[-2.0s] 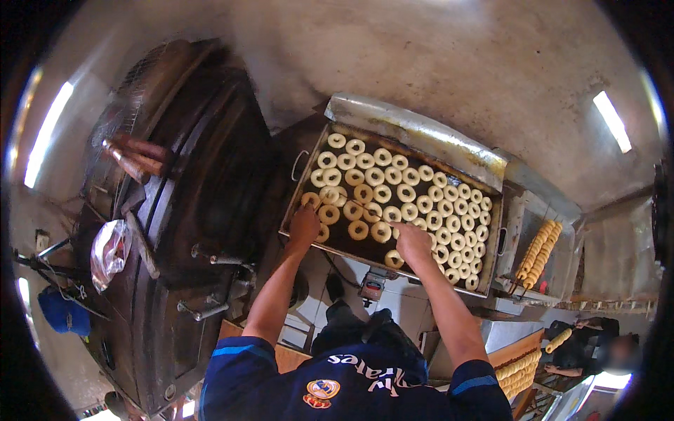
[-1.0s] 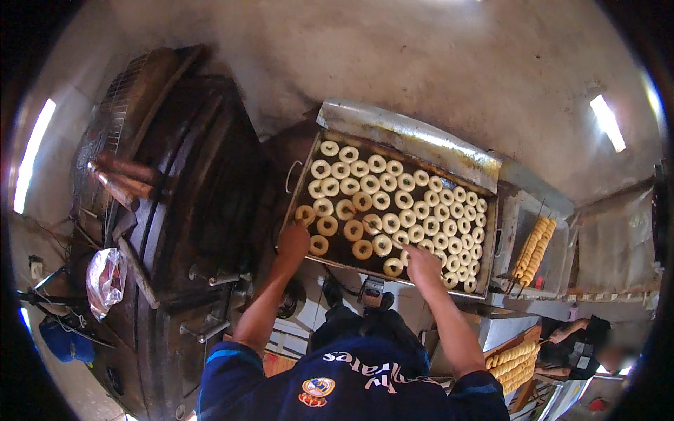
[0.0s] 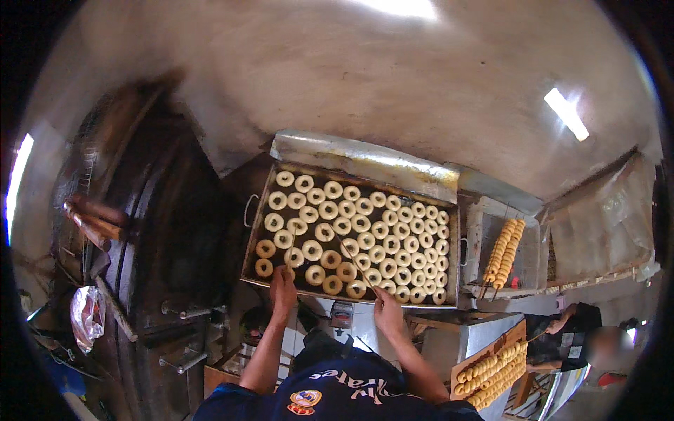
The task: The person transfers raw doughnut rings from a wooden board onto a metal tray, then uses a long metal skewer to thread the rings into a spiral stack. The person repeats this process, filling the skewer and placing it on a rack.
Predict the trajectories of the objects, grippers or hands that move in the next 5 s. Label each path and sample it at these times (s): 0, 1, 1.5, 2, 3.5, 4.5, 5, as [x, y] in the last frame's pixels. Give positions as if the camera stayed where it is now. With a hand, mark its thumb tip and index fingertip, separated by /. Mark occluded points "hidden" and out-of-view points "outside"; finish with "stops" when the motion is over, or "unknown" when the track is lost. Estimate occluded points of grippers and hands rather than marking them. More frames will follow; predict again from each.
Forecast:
wooden turning stick: [357, 265] [380, 292] [377, 304] [392, 297] [386, 321] [438, 346] [434, 360]
wooden turning stick: [290, 258] hidden hidden hidden hidden [437, 346] [433, 360]
left hand: [288, 270]/[288, 268] [368, 293]/[368, 290] [357, 368]/[340, 361] [281, 391]/[268, 386] outside unknown
right hand: [378, 297]/[376, 284] [382, 308]/[381, 302] [373, 333]/[373, 321] [378, 324]/[380, 313] [377, 334]/[376, 330] [428, 369]/[425, 368] [425, 385]/[422, 384]

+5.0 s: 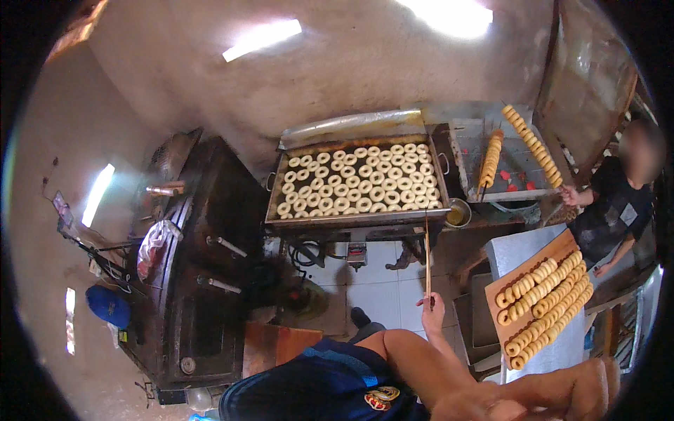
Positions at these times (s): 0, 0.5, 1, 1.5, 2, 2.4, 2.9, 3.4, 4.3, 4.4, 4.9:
wooden turning stick: [428, 265] [426, 265] [385, 165] [397, 254] [377, 253] [376, 190] [444, 175] [500, 234] [528, 246] [534, 255] [533, 310]
wooden turning stick: [427, 265] [419, 261] [410, 257] [401, 252] [377, 253] [376, 190] [444, 175] [500, 234] [528, 246] [534, 255] [533, 311]
long metal skewer: [491, 161] [491, 161] [491, 161] [491, 161] [491, 161] [493, 157] [538, 163] [529, 324] [536, 330] [537, 332] [506, 361]
stack of fried doughnuts: [491, 160] [491, 160] [491, 160] [491, 160] [491, 160] [493, 158] [537, 165] [526, 327] [529, 333] stops
right hand: [426, 296]/[424, 297] [424, 302]/[421, 300] [392, 208]/[390, 199] [408, 278]/[405, 278] [462, 238]/[462, 237] [483, 191]/[489, 195] [514, 213]/[510, 218] [473, 370]/[467, 373] [473, 382]/[470, 384] [472, 388]/[470, 388] [434, 409]/[436, 408]

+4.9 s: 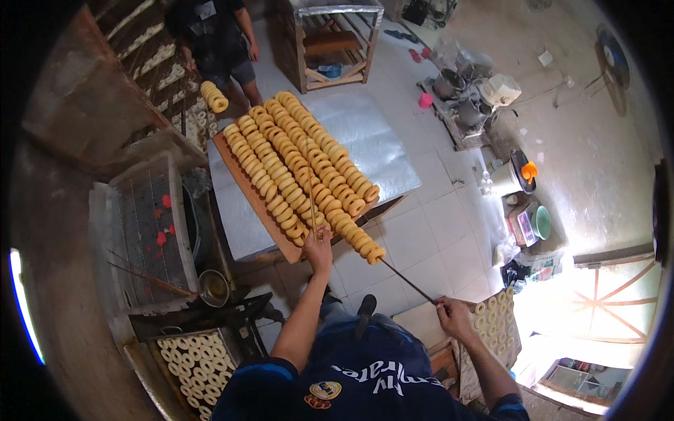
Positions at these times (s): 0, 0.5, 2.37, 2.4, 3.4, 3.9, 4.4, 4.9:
wooden turning stick: [313, 208] [339, 198] [241, 271] [245, 272] [213, 381] [221, 355] [256, 303] [181, 338]
wooden turning stick: [314, 208] [341, 198] [243, 271] [247, 271] [214, 379] [220, 356] [248, 391] [220, 364]
long metal skewer: [390, 266] [387, 274] [338, 240] [342, 243] [148, 259] stops
stack of fried doughnuts: [350, 228] [354, 235] [298, 180] [298, 180] [298, 180] [298, 180] [298, 180] hidden
left hand: [326, 228]/[322, 228] [336, 225]/[329, 221] [263, 297]/[266, 293] [266, 296]/[269, 292] [233, 377]/[238, 371] [231, 355]/[229, 345] [257, 395]/[254, 393] [228, 366]/[225, 365]
right hand: [438, 307]/[436, 302] [420, 315]/[419, 312] [355, 266]/[356, 259] [364, 276]/[364, 268] [196, 271]/[189, 263] [243, 354]/[244, 353] [270, 292]/[258, 295] [202, 336]/[201, 335]

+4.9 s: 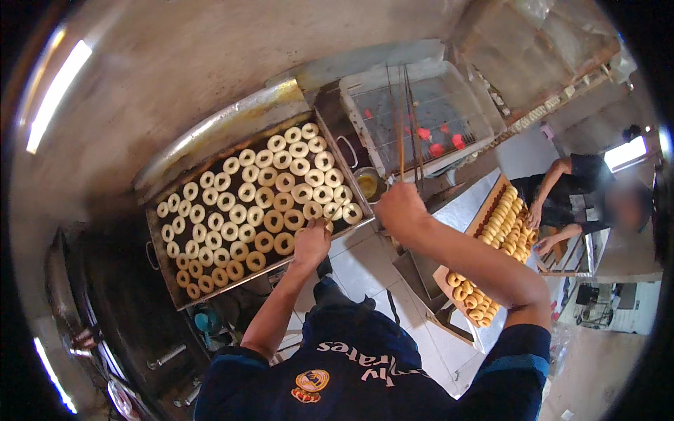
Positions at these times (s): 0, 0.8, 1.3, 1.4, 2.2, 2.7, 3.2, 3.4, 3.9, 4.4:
wooden turning stick: [383, 189] [400, 234] [407, 231] [405, 231] [387, 229] [374, 204] [343, 156] [332, 161] [347, 177] [387, 214]
wooden turning stick: [323, 219] [314, 230] [309, 225] [317, 212] [316, 177] [308, 158] [282, 149] [279, 144] [291, 169] [311, 201]
left hand: [326, 230]/[321, 224] [317, 240]/[314, 230] [311, 235]/[306, 225] [319, 222]/[314, 214] [314, 189]/[312, 187] [303, 163]/[300, 165] [280, 156]/[278, 155] [279, 153]/[277, 154] [290, 180]/[286, 178] [309, 216]/[306, 213]
right hand: [399, 220]/[398, 218] [423, 251]/[412, 238] [428, 249]/[422, 242] [421, 246]/[413, 238] [407, 246]/[401, 233] [391, 217]/[384, 204] [367, 181]/[363, 169] [360, 185]/[355, 172] [383, 204]/[374, 189] [414, 230]/[406, 217]

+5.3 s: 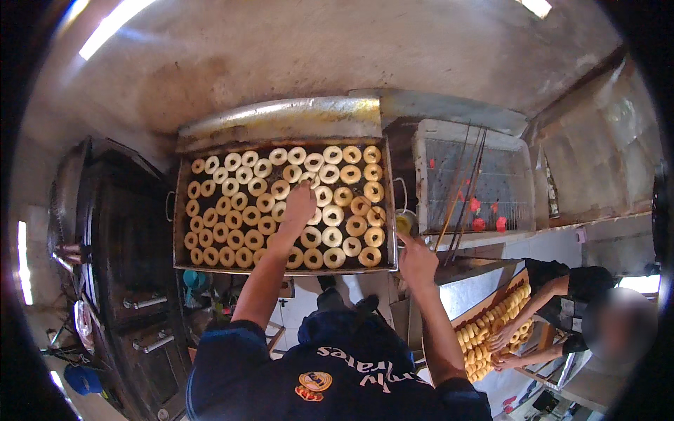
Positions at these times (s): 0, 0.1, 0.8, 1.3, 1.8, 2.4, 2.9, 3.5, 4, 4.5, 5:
wooden turning stick: [379, 224] [372, 213] [360, 201] [365, 224] [399, 259] [407, 268] [391, 242] [392, 274] [342, 182] [319, 174] [338, 196]
wooden turning stick: [311, 181] [314, 184] [294, 183] [308, 209] [310, 240] [338, 256] [322, 221] [316, 263] [279, 179] [264, 170] [278, 191]
left hand: [313, 193]/[311, 193] [313, 190]/[310, 191] [295, 190]/[291, 187] [308, 222]/[303, 214] [312, 255]/[309, 248] [335, 266]/[333, 261] [322, 232]/[318, 229] [317, 274]/[313, 271] [276, 199]/[273, 188] [265, 179]/[262, 172] [277, 207]/[274, 195]
right hand: [404, 253]/[400, 236] [399, 246]/[395, 229] [386, 230]/[382, 215] [404, 252]/[396, 238] [429, 280]/[424, 268] [443, 285]/[435, 274] [420, 264]/[413, 253] [432, 284]/[423, 275] [380, 219]/[371, 203] [353, 196]/[342, 183] [377, 225]/[369, 212]

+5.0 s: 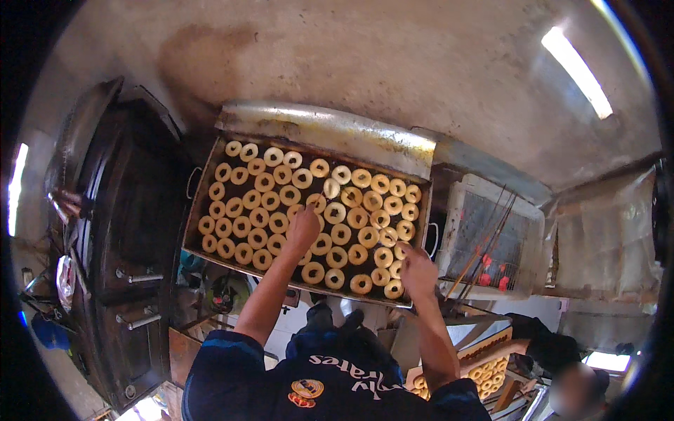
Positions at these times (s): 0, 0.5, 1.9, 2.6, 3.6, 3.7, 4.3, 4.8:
wooden turning stick: [377, 226] [390, 276] [364, 220] [363, 274] [365, 292] [354, 264] [315, 188] [336, 218]
wooden turning stick: [316, 203] [329, 245] [298, 189] [293, 234] [277, 281] [267, 253] [262, 166] [272, 198]
left hand: [311, 219]/[310, 206] [326, 258]/[324, 250] [298, 196]/[297, 188] [295, 242]/[295, 232] [274, 284]/[274, 279] [267, 260]/[268, 254] [259, 175]/[260, 173] [270, 208]/[269, 199]
right hand: [406, 263]/[402, 249] [420, 304]/[415, 290] [386, 250]/[383, 234] [389, 291]/[384, 277] [395, 320]/[389, 304] [379, 299]/[376, 281] [341, 212]/[334, 195] [362, 248]/[354, 233]

